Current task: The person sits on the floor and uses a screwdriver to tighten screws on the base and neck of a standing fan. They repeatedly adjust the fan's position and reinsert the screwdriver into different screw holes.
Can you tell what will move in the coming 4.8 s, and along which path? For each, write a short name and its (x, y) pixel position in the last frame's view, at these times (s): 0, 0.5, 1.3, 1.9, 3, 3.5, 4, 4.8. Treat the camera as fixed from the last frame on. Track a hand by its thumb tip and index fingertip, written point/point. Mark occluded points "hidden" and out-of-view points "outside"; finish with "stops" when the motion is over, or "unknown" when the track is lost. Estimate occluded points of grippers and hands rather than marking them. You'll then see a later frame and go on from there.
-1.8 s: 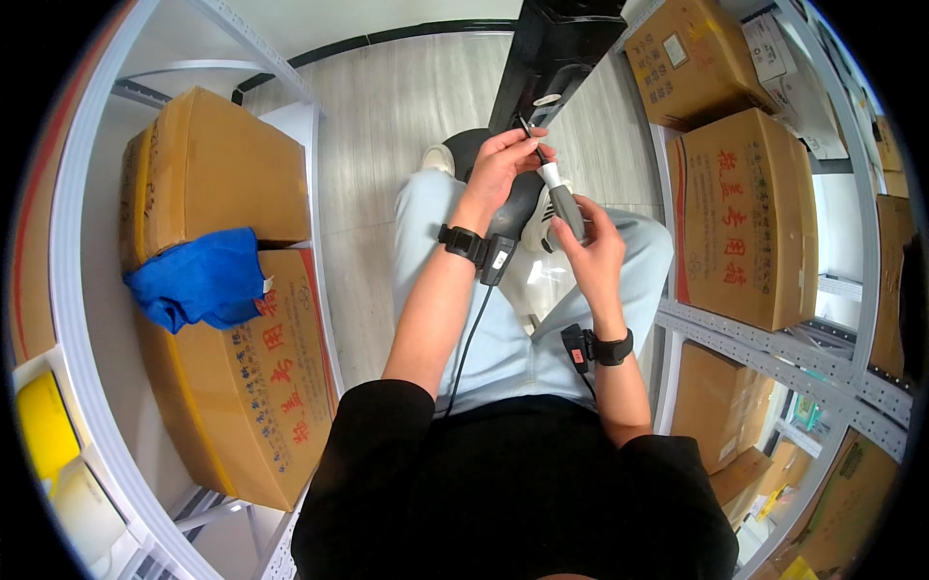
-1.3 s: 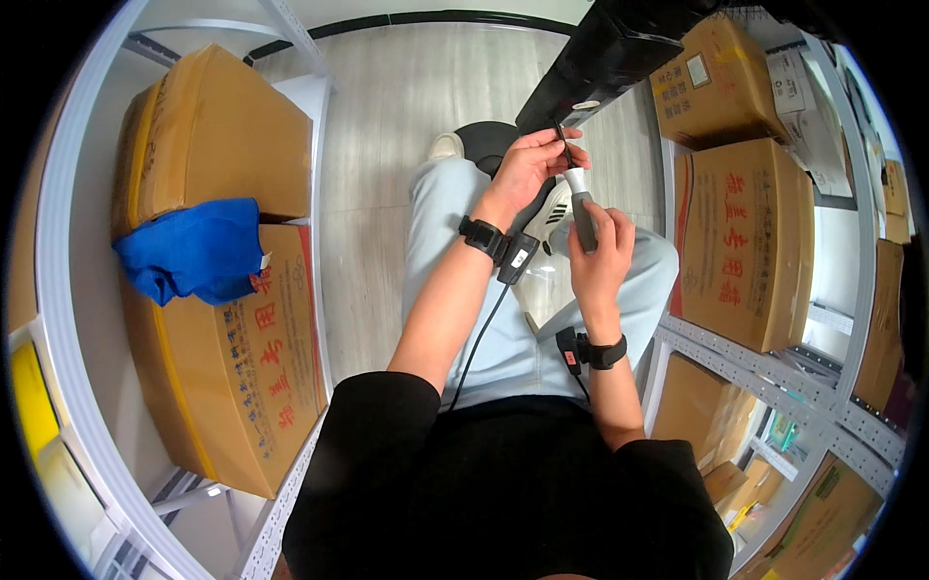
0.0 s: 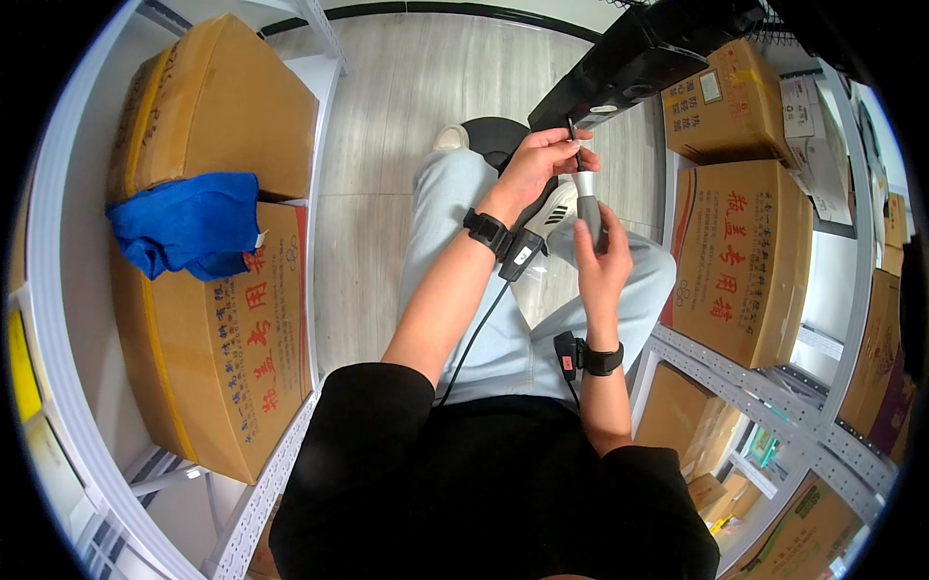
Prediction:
gray and white screwdriver: (585, 186) (586, 183) (592, 187) (631, 202) (621, 181) stops
left hand: (575, 140)/(590, 137) (576, 140)/(588, 135) (565, 136)/(531, 93) (582, 133)/(562, 98) (603, 154)/(600, 146) (614, 151)/(623, 147) stops
right hand: (582, 223)/(596, 209) (581, 212)/(593, 198) (596, 209)/(597, 200) (635, 228)/(635, 218) (616, 206)/(627, 194) (634, 200)/(626, 191) (631, 204)/(636, 195) (627, 213)/(627, 208)

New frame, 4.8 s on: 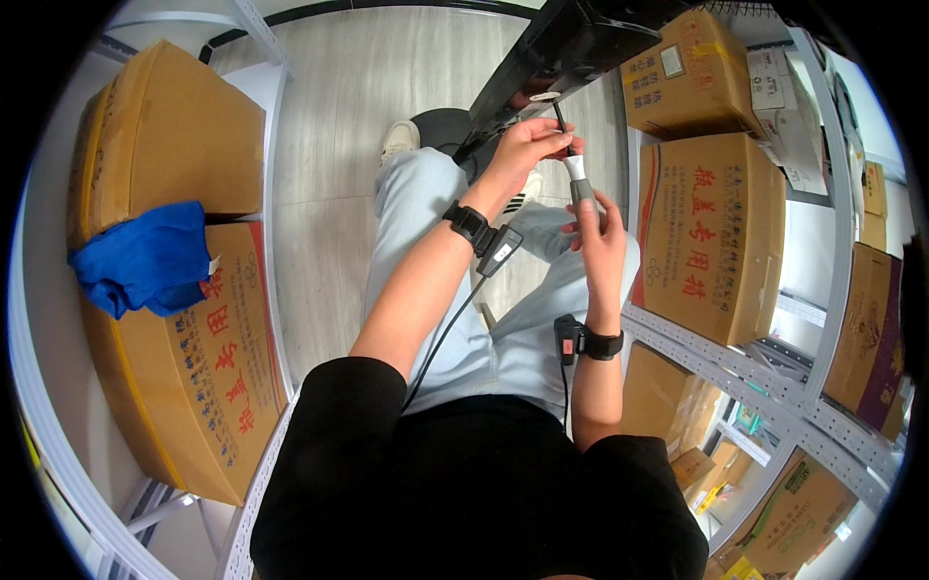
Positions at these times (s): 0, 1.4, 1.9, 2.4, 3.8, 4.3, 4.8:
gray and white screwdriver: (575, 168) (578, 168) (578, 167) (585, 187) (554, 210) stops
left hand: (565, 134)/(573, 129) (564, 135)/(571, 128) (564, 136)/(569, 128) (575, 158)/(577, 149) (572, 159)/(579, 172) stops
right hand: (585, 202)/(586, 195) (582, 195)/(583, 185) (593, 193)/(579, 188) (605, 216)/(584, 218) (538, 244)/(526, 232) stops

